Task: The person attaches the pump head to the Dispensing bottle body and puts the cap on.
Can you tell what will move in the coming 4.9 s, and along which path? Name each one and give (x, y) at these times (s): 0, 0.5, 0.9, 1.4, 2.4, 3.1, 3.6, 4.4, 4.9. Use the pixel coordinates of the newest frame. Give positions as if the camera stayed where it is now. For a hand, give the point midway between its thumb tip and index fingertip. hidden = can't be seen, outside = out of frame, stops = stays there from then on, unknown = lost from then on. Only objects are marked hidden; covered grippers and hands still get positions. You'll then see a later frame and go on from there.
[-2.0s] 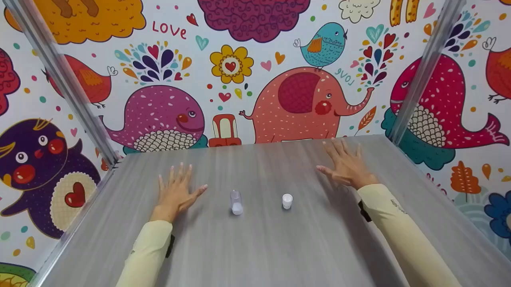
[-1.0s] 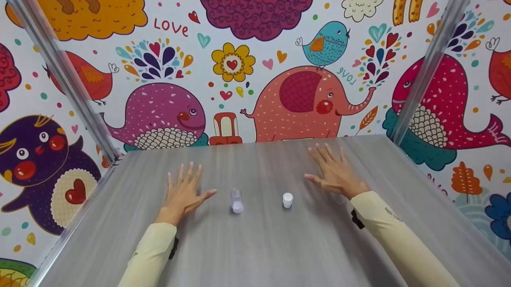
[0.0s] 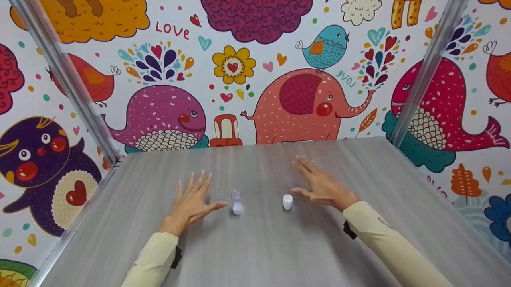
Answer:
left hand: (217, 192) (224, 198) (229, 200) (231, 202) (236, 201) stops
right hand: (292, 180) (289, 187) (289, 193) (288, 198) (285, 203) stops

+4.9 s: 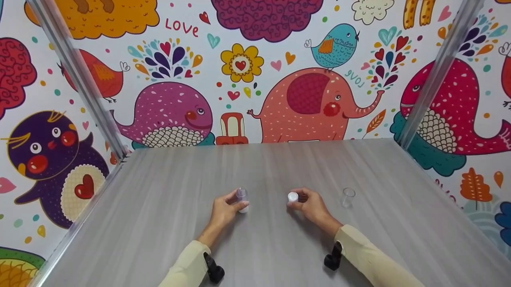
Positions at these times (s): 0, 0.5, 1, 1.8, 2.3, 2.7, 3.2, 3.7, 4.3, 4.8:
white pump head: (293, 198) (292, 194) (290, 192) (287, 189) (285, 187) (281, 185) (279, 183) (274, 182) (270, 181) (264, 181)
right hand: (290, 203) (290, 201) (288, 197) (284, 194) (281, 192) (277, 190) (276, 188) (270, 186) (265, 184) (261, 186)

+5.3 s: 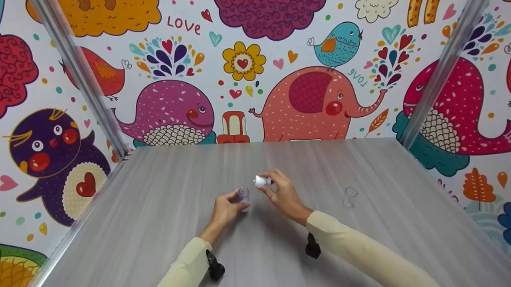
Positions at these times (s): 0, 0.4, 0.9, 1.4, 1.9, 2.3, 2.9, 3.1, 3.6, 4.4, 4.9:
white pump head: (261, 182) (259, 183) (254, 183) (248, 184) (245, 186) stops
right hand: (257, 187) (254, 188) (252, 188) (246, 188) (244, 189) stops

